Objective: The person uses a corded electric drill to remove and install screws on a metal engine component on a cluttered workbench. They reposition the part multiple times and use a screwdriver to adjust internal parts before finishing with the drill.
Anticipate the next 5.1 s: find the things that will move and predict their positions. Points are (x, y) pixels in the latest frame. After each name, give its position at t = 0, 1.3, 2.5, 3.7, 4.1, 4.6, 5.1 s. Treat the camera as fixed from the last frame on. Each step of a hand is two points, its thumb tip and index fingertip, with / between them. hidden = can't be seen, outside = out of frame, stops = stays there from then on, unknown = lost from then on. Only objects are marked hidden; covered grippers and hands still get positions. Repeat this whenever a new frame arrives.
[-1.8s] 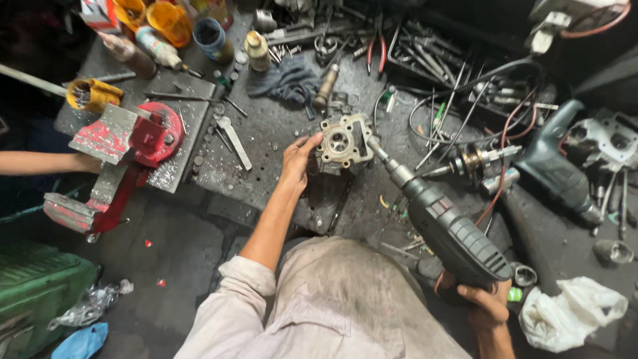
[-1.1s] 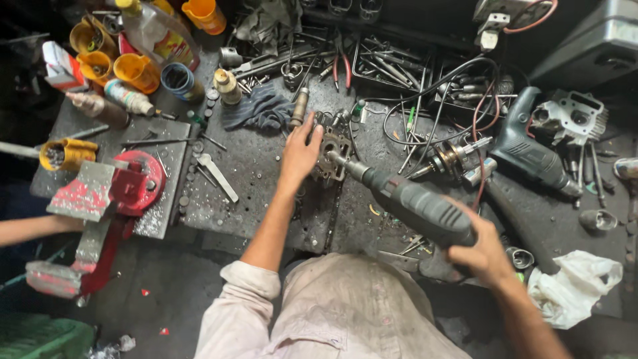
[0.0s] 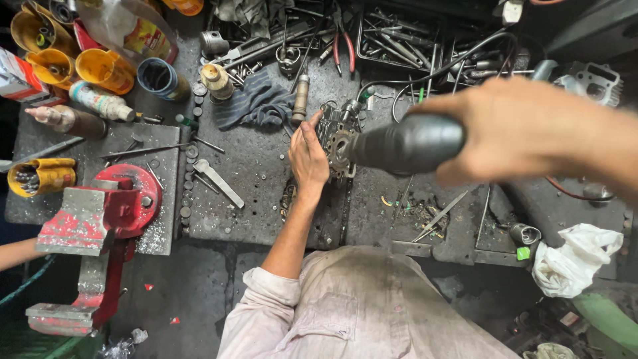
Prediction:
grey corded electric drill with grinding bit: (404, 146) (457, 220) (441, 207) (439, 213) stops
left hand: (304, 125)/(320, 112) (338, 130)/(330, 119) (326, 118)/(327, 109) (321, 134)/(325, 126) stops
right hand: (447, 182)/(415, 116) (493, 281)/(472, 242) (477, 265)/(454, 234) (480, 265)/(451, 243) (479, 261)/(449, 243) (478, 260)/(447, 243) (474, 263)/(445, 246)

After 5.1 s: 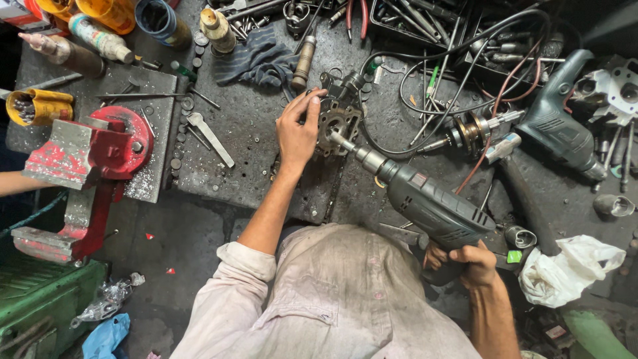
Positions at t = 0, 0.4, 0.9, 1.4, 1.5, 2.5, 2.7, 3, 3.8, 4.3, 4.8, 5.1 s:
grey corded electric drill with grinding bit: (429, 204) (429, 203) (429, 201) (423, 194) (420, 196) (415, 198) (413, 200) (404, 195) (407, 197) (410, 202) (411, 198) (414, 196)
left hand: (315, 100)/(321, 91) (316, 99)/(320, 91) (317, 97)/(321, 89) (323, 83)/(327, 77) (323, 84)/(327, 78) (330, 89)/(326, 78) stops
right hand: (457, 255)/(431, 235) (460, 252)/(431, 228) (457, 254)/(431, 228) (442, 247)/(423, 228) (438, 249)/(421, 234) (431, 254)/(416, 233) (426, 252)/(414, 237) (414, 245)/(404, 224) (419, 253)/(410, 229) (423, 258)/(414, 230) (423, 254)/(414, 234) (428, 254)/(426, 221)

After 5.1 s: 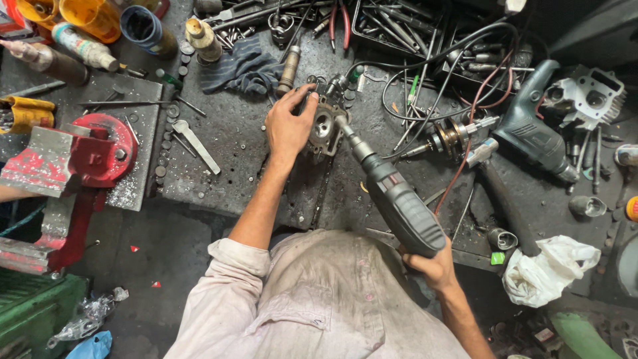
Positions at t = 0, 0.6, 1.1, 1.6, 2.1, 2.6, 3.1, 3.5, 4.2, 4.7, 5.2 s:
grey corded electric drill with grinding bit: (399, 200) (420, 214) (402, 185) (412, 153) (407, 189) (423, 225) (418, 213) (423, 211) (431, 231) (414, 230) (402, 236)
metal engine cylinder head: (324, 125) (322, 131) (323, 127) (321, 127) (323, 126) (294, 111) (298, 117) (283, 125) (317, 146) (313, 150) (335, 137)
left hand: (315, 95)/(311, 85) (315, 105)/(314, 92) (306, 96)/(313, 90) (315, 105)/(316, 95) (322, 105)/(318, 92) (266, 86)/(273, 74) (291, 165)/(271, 137) (315, 199)/(320, 191) (301, 131)/(285, 115) (307, 131)/(290, 113) (354, 135)/(334, 110)
right hand: (413, 257)/(411, 225) (442, 274)/(424, 236) (445, 247)/(429, 167) (476, 196)/(422, 122) (439, 247)/(426, 173) (436, 292)/(427, 253) (430, 278)/(421, 242) (436, 273)/(420, 242) (445, 290)/(435, 258) (432, 289)/(431, 242) (423, 290)/(419, 239)

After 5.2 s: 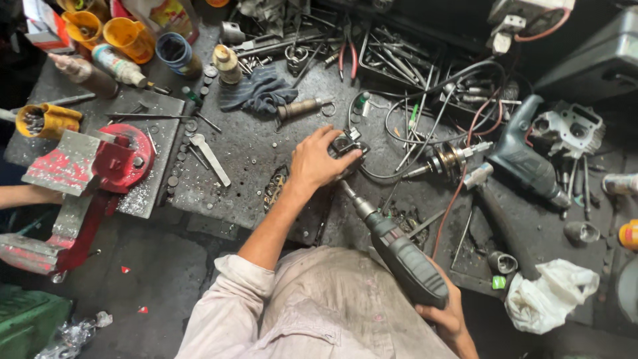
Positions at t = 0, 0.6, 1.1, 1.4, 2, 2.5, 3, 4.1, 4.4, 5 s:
grey corded electric drill with grinding bit: (402, 255) (402, 249) (391, 240) (389, 247) (390, 257) (378, 262) (386, 254) (398, 248) (392, 254) (377, 262)
left hand: (358, 154)/(340, 132) (355, 155)/(333, 135) stops
right hand: (424, 310)/(419, 260) (414, 301)/(406, 272) (410, 291)/(397, 268) (413, 301)/(402, 248) (404, 310)/(408, 253) (385, 301)/(399, 252) (403, 307)/(403, 247) (416, 301)/(402, 281) (410, 308)/(404, 247) (382, 299)/(397, 251)

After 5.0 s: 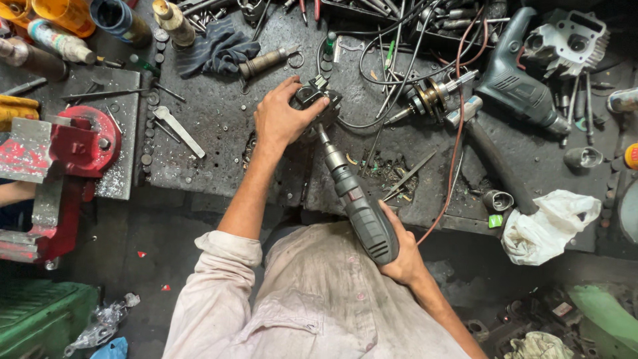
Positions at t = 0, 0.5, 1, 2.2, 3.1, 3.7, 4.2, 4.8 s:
grey corded electric drill with grinding bit: (365, 214) (368, 212) (392, 198) (397, 195) (398, 192) (397, 192) (395, 196) (367, 215)
right hand: (373, 250)/(384, 201) (382, 262)/(386, 203) (413, 247)/(394, 229) (427, 237)/(405, 229) (421, 239)/(396, 215) (421, 239)/(396, 221) (414, 247)/(394, 229) (376, 254)/(386, 202)

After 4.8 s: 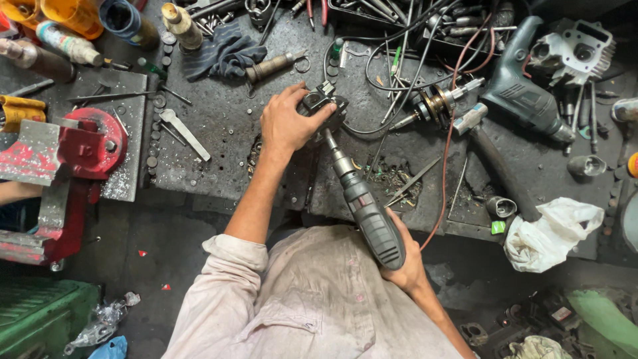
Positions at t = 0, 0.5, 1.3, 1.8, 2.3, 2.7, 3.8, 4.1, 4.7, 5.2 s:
grey corded electric drill with grinding bit: (371, 219) (387, 217) (426, 214) (423, 220) (398, 212) (386, 205) (404, 136) (381, 115) (392, 215) (435, 237)
metal engine cylinder head: (322, 111) (320, 109) (324, 128) (319, 143) (321, 144) (325, 144) (327, 147) (332, 150) (330, 147) (310, 122)
left hand: (332, 109)/(307, 95) (331, 108)/(303, 90) (325, 147)/(306, 114) (325, 173)/(320, 177) (317, 182)/(289, 117) (318, 180)/(293, 118) (326, 182)/(299, 118) (332, 186)/(312, 125) (326, 182)/(301, 118) (286, 120)/(258, 87)
right hand: (379, 259)/(389, 207) (398, 271)/(405, 213) (423, 266)/(421, 243) (433, 286)/(430, 242) (432, 272)/(413, 206) (421, 260)/(394, 175) (459, 170)/(433, 105) (445, 128)/(409, 89) (428, 263)/(421, 196) (442, 283)/(448, 252)

